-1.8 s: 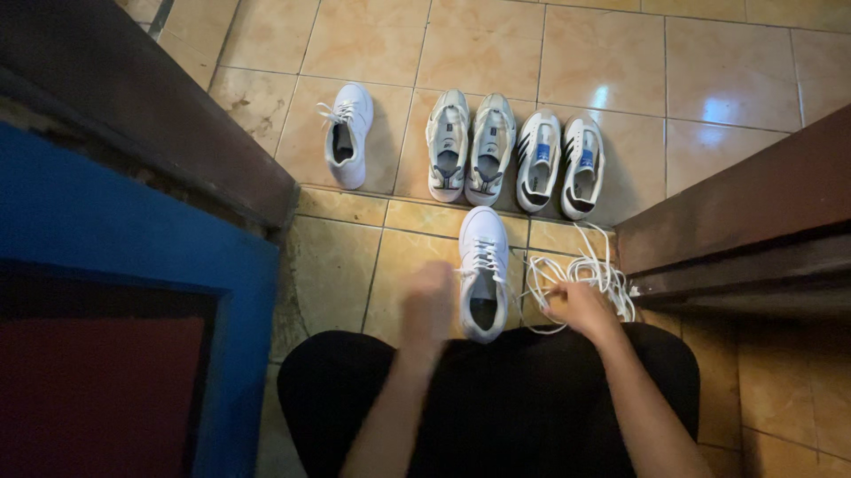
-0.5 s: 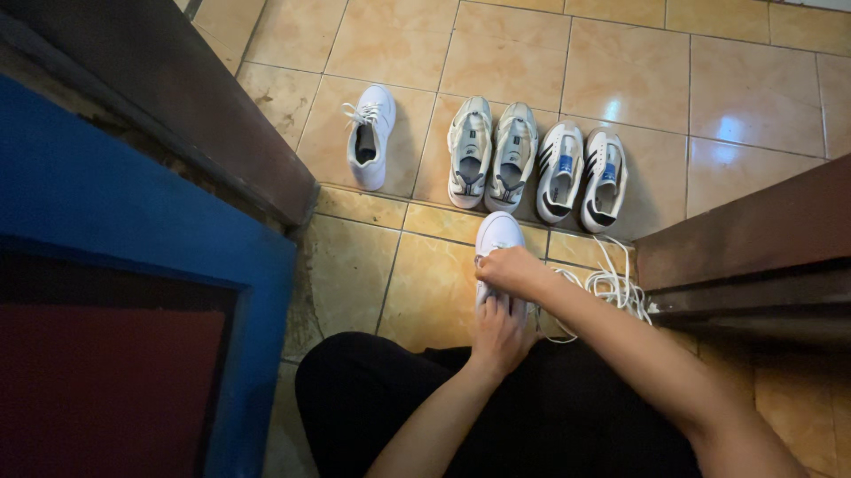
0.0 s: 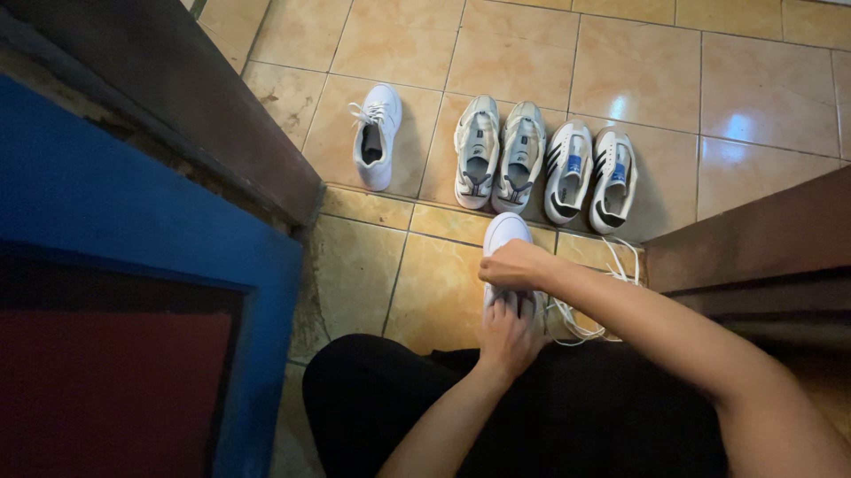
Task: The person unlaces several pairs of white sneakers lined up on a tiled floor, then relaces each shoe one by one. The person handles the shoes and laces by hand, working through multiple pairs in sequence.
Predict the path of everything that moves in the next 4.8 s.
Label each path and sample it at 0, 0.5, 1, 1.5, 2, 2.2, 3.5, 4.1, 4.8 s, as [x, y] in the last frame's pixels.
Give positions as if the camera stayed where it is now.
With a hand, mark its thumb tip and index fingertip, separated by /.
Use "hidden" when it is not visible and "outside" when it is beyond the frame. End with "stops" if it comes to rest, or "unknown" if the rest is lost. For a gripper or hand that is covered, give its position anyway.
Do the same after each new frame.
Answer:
white shoelace: [498, 261] [507, 259] [515, 257] [510, 262] [509, 268] [508, 268] [514, 260] [521, 280] [528, 291]
left hand: [553, 335]/[525, 294] [554, 336]/[528, 292] [548, 342]/[527, 295] [546, 345]/[525, 300] [540, 332]/[521, 301] [538, 334]/[521, 302] [537, 340]/[519, 293] [534, 335]/[523, 290] [534, 331]/[525, 291]
right hand: [502, 279]/[501, 274] [505, 279]/[506, 275] [520, 221]/[517, 220] [498, 232]/[499, 233] [527, 277]/[527, 276] [526, 288]/[525, 286] [532, 221]/[534, 222] [599, 336]/[587, 326] [505, 265]/[502, 260]

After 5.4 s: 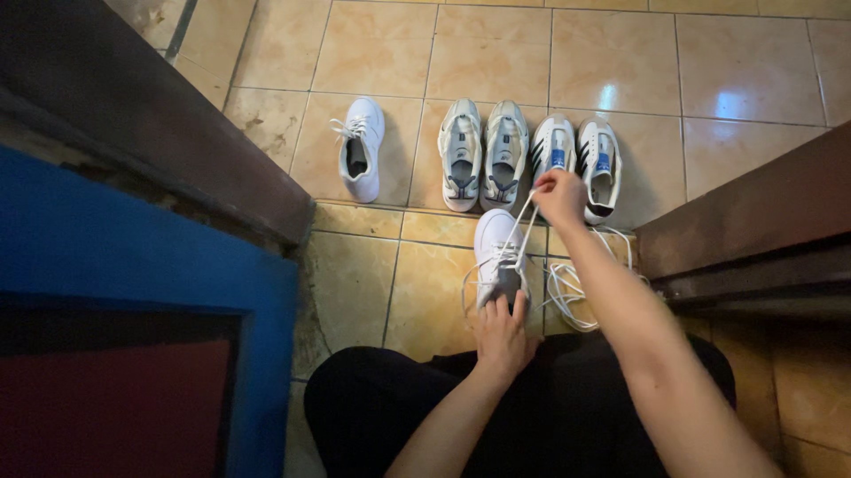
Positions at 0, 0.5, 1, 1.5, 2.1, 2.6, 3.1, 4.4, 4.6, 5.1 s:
white shoelace: [509, 250] [494, 268] [501, 256] [497, 264] [495, 259] [499, 259] [503, 258] [517, 305] [509, 271] [522, 287]
left hand: [538, 341]/[521, 293] [540, 342]/[518, 293] [540, 345]/[520, 294] [537, 336]/[518, 291] [537, 343]/[518, 291] [537, 340]/[517, 290] [535, 340]/[516, 291] [526, 328]/[515, 291] [529, 334]/[515, 291] [528, 323]/[514, 288]
right hand: [532, 194]/[537, 188] [502, 262]/[487, 260] [492, 179]/[488, 173] [518, 271]/[517, 268] [512, 247]/[514, 245] [519, 260]/[518, 262] [514, 214]/[518, 212] [493, 258]/[492, 253] [525, 244]/[522, 240] [577, 301]/[598, 289]

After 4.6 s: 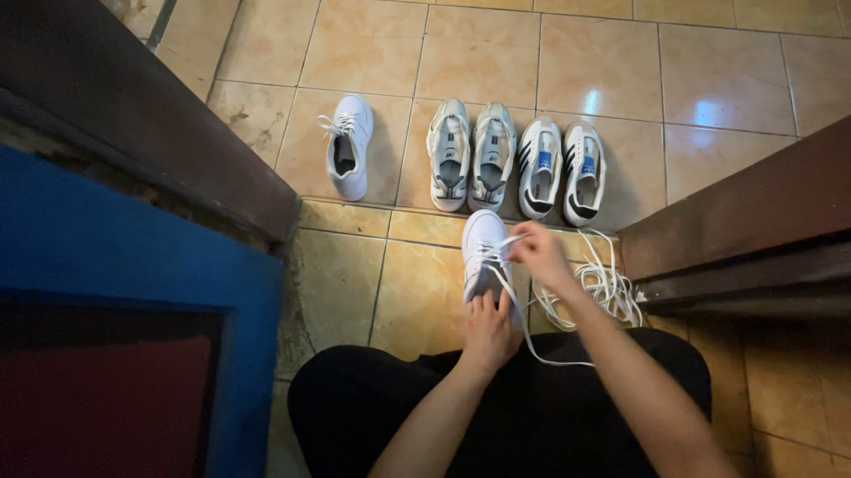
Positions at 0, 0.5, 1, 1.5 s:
white shoelace: [500, 268] [513, 284] [503, 284] [505, 246]
right hand: [516, 242]/[513, 238] [568, 298]/[588, 286] [483, 255]/[479, 251] [525, 192]/[527, 189]

